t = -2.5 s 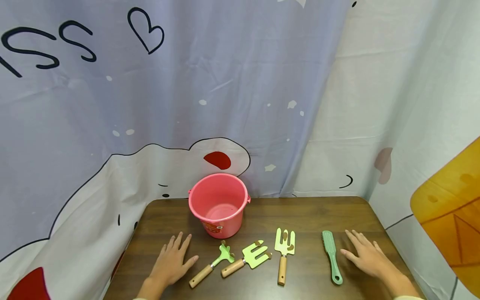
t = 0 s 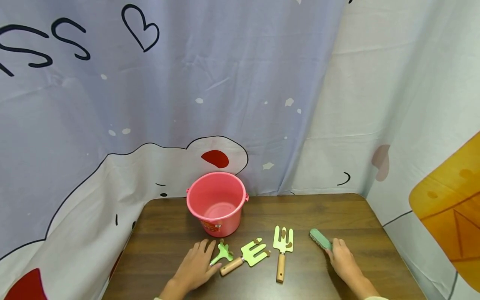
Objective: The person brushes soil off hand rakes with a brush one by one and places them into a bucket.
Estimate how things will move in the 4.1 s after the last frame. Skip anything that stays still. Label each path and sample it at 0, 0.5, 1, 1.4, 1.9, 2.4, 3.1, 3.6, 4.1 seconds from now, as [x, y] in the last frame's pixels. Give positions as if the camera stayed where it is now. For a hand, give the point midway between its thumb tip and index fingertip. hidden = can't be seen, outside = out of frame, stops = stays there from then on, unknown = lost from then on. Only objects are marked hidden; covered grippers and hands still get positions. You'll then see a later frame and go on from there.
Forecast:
green scrub brush: [329, 247] [320, 240] [311, 236] [309, 234] [310, 231] [314, 232] [315, 233] stops
light green claw rake with wooden handle: [213, 262] [213, 262] [213, 262] [213, 262] [212, 263] [212, 263] [210, 259] [210, 252] [213, 246]
left hand: [218, 250] [219, 250] [213, 252] [210, 257] [209, 264] [209, 264] [206, 260] [206, 251] [209, 247]
right hand: [327, 245] [318, 240] [309, 235] [307, 232] [309, 230] [312, 231] stops

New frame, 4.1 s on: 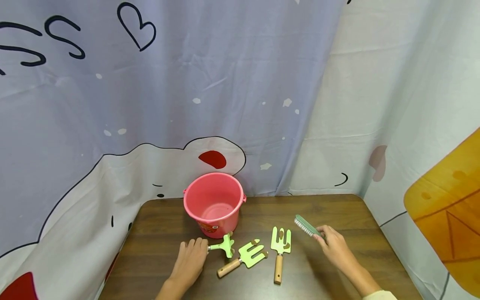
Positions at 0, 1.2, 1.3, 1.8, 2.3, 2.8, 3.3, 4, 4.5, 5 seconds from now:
green scrub brush: [316, 232] [308, 229] [307, 229] [302, 226] [302, 222] [302, 218] [297, 218] [294, 217] [295, 215] [296, 213]
light green claw rake with wooden handle: [211, 247] [234, 236] [235, 234] [246, 226] [253, 218] [257, 213] [260, 214] stops
left hand: [206, 248] [227, 234] [229, 233] [236, 224] [243, 218] [247, 215] [251, 214] stops
right hand: [313, 231] [305, 227] [304, 227] [299, 223] [299, 220] [300, 216] [294, 218] [294, 219] [296, 218] [297, 216]

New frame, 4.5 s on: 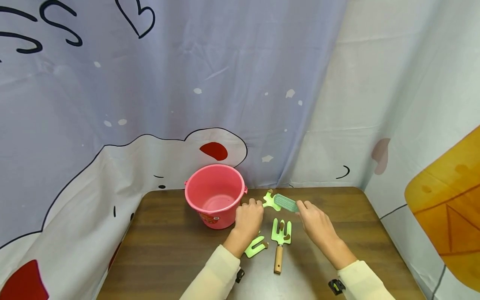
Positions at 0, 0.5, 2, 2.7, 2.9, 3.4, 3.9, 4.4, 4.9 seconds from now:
green scrub brush: [296, 208] [297, 206] [291, 211] [291, 209] [291, 209] [301, 206] [297, 210] [289, 216] [290, 215]
right hand: [297, 211] [298, 209] [293, 214] [292, 211] [293, 210] [301, 208] [296, 211] [289, 219] [291, 217]

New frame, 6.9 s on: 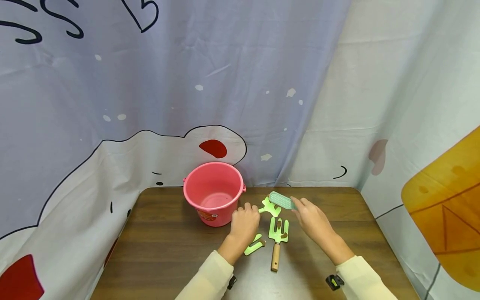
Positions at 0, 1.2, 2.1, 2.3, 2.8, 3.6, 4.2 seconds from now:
green scrub brush: [292, 205] [287, 205] [289, 211] [282, 213] [285, 210] [300, 209] [289, 211]
left hand: [252, 213] [252, 218] [249, 220] stops
right hand: [291, 203] [288, 203] [289, 210] [281, 212] [287, 208] [297, 208] [287, 208]

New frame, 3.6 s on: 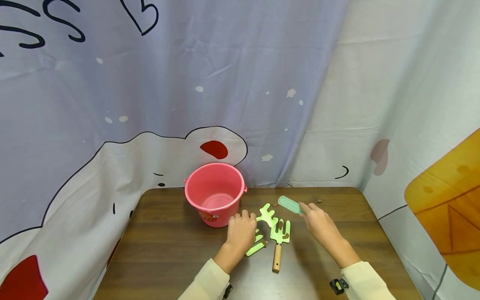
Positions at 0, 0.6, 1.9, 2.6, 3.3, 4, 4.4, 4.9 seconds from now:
green scrub brush: [301, 209] [290, 211] [300, 210] [290, 216] [298, 218] [288, 210] [293, 219] [308, 224]
light green claw rake with wooden handle: [258, 219] [260, 220] [258, 224] [256, 221] [258, 219] [260, 221] [260, 216] [231, 197]
left hand: [249, 223] [251, 222] [256, 226] [254, 226] [258, 223] [259, 225] [259, 218] [231, 200]
right hand: [298, 208] [288, 208] [297, 208] [289, 214] [296, 215] [287, 207] [292, 217] [305, 221]

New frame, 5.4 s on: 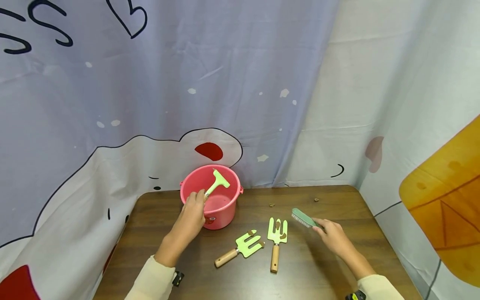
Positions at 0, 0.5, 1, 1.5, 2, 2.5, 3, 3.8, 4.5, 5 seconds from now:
green scrub brush: [313, 223] [315, 225] [315, 227] [316, 228] [317, 229] [319, 230] [322, 229] [324, 221] stops
light green claw rake with wooden handle: [208, 193] [203, 191] [209, 192] [213, 194] [214, 198] [214, 203] [219, 193] stops
left hand: [205, 196] [200, 195] [204, 196] [210, 196] [211, 192] [211, 192] [213, 187] [219, 186] [231, 210] [239, 236]
right hand: [311, 221] [314, 224] [314, 225] [315, 226] [316, 227] [317, 228] [319, 229] [322, 220] stops

